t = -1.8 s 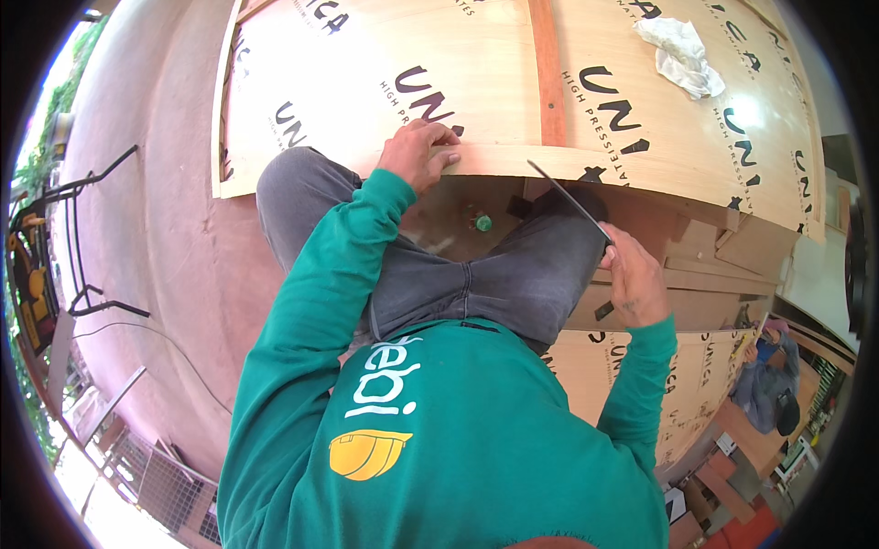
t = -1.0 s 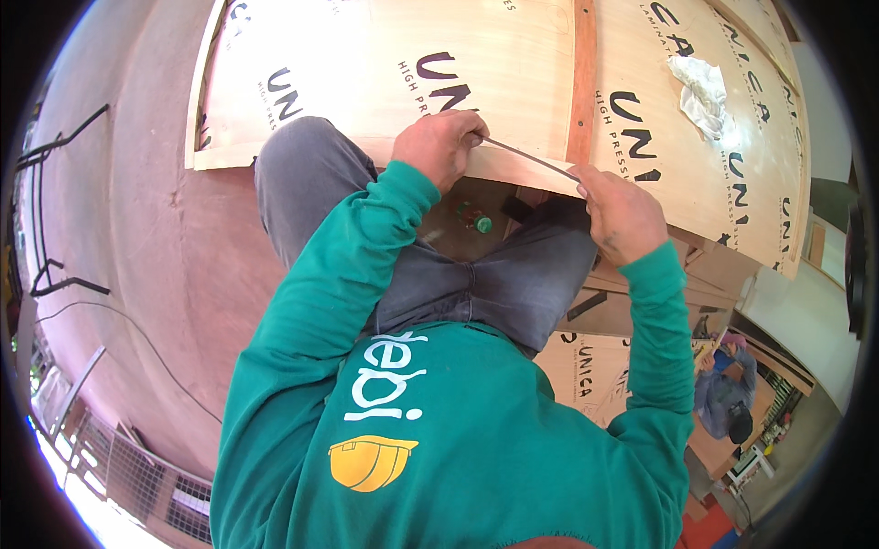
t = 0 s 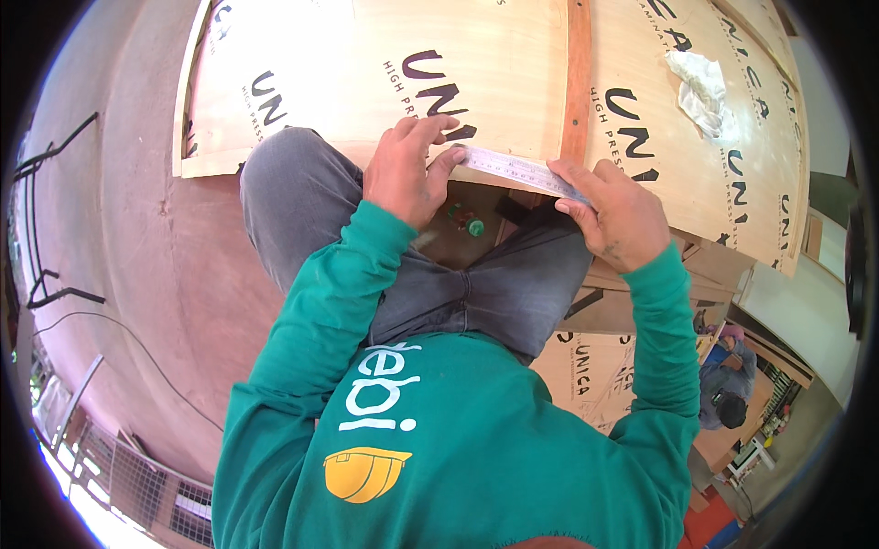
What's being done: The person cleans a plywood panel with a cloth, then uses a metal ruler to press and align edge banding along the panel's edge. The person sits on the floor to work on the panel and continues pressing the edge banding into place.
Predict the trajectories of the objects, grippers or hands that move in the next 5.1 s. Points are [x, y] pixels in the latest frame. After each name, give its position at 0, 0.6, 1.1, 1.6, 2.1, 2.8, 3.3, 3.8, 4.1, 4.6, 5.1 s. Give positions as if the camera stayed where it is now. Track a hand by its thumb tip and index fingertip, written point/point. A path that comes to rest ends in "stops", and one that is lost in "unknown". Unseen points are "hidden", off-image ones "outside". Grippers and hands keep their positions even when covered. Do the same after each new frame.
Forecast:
metal ruler: [522, 173] [501, 165] [498, 168] [489, 165] [488, 165] [487, 163] [488, 164] [488, 164] [488, 165] [493, 162] [499, 169]
left hand: [455, 150]/[451, 130] [445, 156]/[447, 143] [438, 161]/[443, 150] [421, 160]/[436, 142] [418, 160]/[434, 146] [421, 156]/[428, 146] [418, 151]/[426, 144] [412, 157]/[428, 146] [414, 161]/[433, 150] [422, 159]/[437, 148] [423, 163]/[445, 150]
right hand: [569, 202]/[560, 166] [572, 196]/[549, 171] [559, 198]/[556, 184] [554, 201]/[550, 187] [551, 198]/[547, 184] [552, 197]/[548, 184] [553, 196]/[548, 183] [554, 190]/[548, 180] [553, 189]/[550, 181] [557, 186]/[555, 177] [563, 199]/[560, 188]

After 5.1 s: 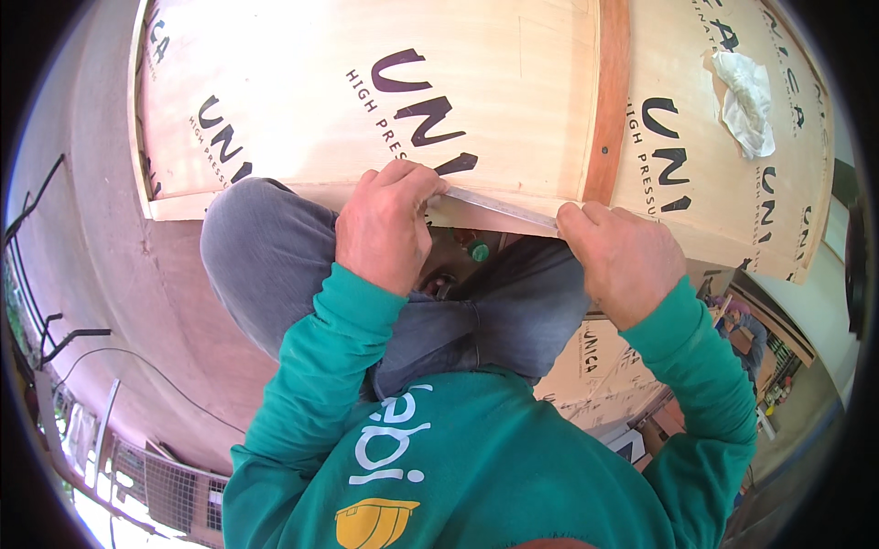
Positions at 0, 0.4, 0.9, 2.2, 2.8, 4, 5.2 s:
metal ruler: [507, 209] [512, 203] [509, 199] [516, 224] [520, 206] [533, 201] [551, 208]
left hand: [411, 203]/[437, 185] [413, 200]/[440, 183] [417, 193]/[439, 182] [417, 219]/[443, 197] [425, 210]/[448, 190] [441, 196]/[456, 187] [459, 201]/[478, 194]
right hand: [584, 244]/[581, 230] [592, 227]/[583, 215] [583, 226]/[585, 218] [590, 269]/[591, 257] [593, 246]/[595, 232] [601, 234]/[600, 223] [615, 237]/[614, 230]

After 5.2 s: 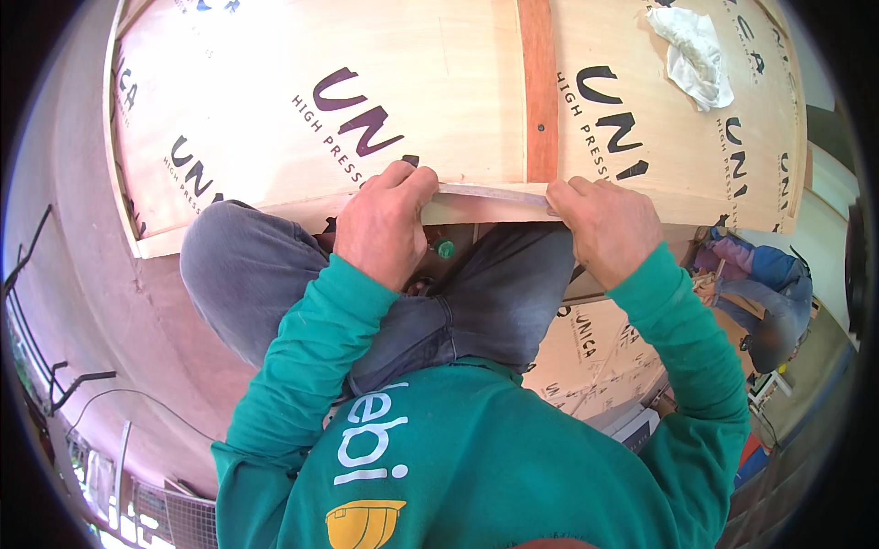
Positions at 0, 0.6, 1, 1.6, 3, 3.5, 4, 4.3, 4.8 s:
metal ruler: [499, 194] [498, 190] [499, 186] [509, 194] [544, 190] [645, 249] [604, 256] stops
left hand: [409, 201]/[425, 192] [412, 195]/[425, 187] [412, 196]/[425, 187] [421, 198]/[435, 190] [450, 191]/[470, 172] [500, 179]/[498, 168] [501, 173]/[493, 168] [499, 171]/[494, 165] [412, 116]/[405, 111]
right hand: [570, 212]/[568, 205] [570, 205]/[568, 199] [564, 197]/[565, 191] [578, 212]/[576, 205] [618, 210]/[614, 201] [633, 281]/[626, 282] [600, 290]/[595, 289] [598, 289]/[593, 287] [594, 289]/[588, 288]

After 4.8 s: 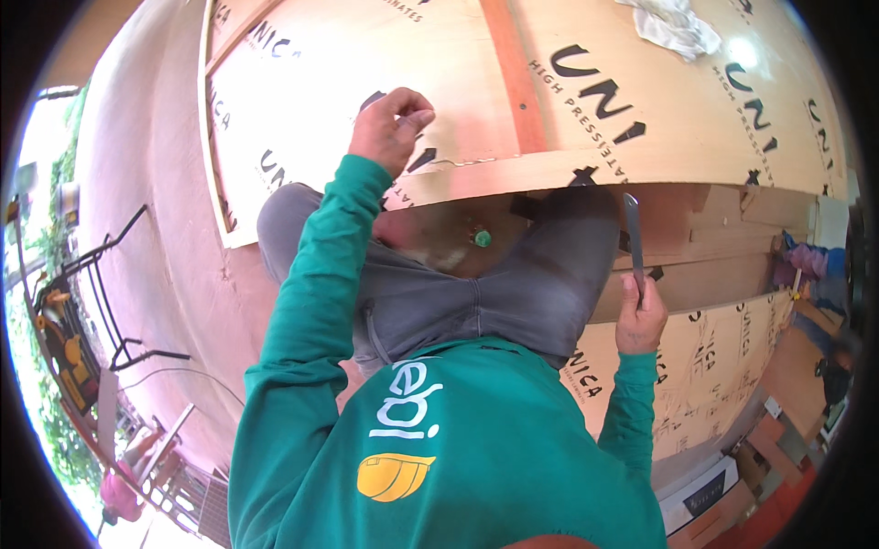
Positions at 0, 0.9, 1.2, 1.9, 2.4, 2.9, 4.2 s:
left hand: [431, 119]/[426, 117] [450, 245]/[449, 234] [457, 210]/[453, 188] [457, 150]/[455, 148] [457, 207]/[457, 189] [457, 172]/[454, 169] [491, 217]/[497, 208]
right hand: [631, 277]/[628, 281] [615, 275]/[612, 275] [619, 270]/[613, 270] [608, 269]/[602, 272] [610, 275]/[604, 274] [611, 278]/[602, 277] [603, 263]/[596, 265]

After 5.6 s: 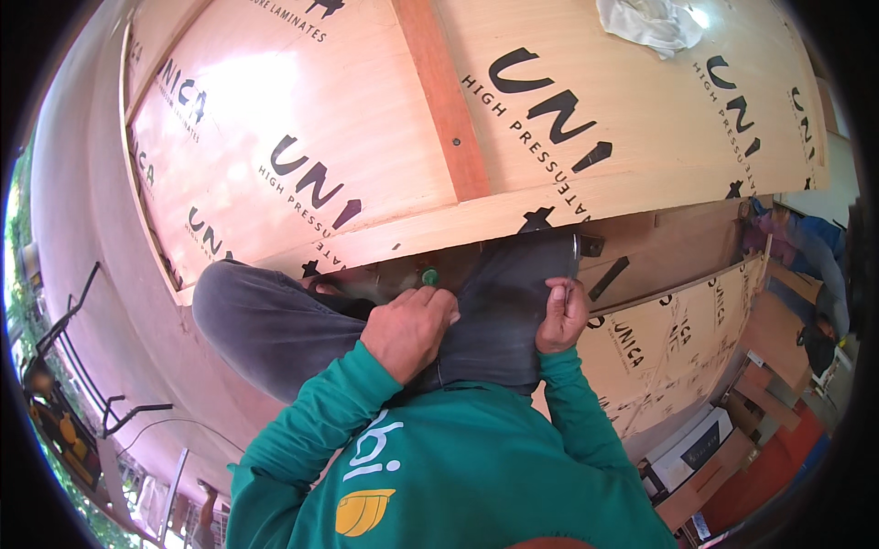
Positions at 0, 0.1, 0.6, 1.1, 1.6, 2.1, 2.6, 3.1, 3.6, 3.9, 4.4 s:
metal ruler: [574, 261] [575, 262] [600, 262] [558, 222] [561, 222] [579, 217] [588, 213] [578, 197] [578, 203] [572, 195] [567, 206]
left hand: [446, 318]/[448, 307] [449, 309]/[455, 298] [534, 320]/[532, 279] [502, 273]/[501, 251] [504, 280]/[506, 241] [544, 269]/[529, 241] [560, 268]/[531, 246] [542, 235]/[510, 233] [528, 243]/[514, 230] [526, 227]/[500, 225] [526, 246]/[491, 243]
right hand: [559, 287]/[552, 283] [559, 288]/[553, 283] [549, 297]/[539, 279] [611, 274]/[634, 242] [639, 183]/[629, 165] [652, 181]/[632, 162] [657, 177]/[641, 161] [656, 176]/[639, 163] [649, 178]/[637, 168] [643, 177]/[638, 168] [630, 184]/[630, 173]

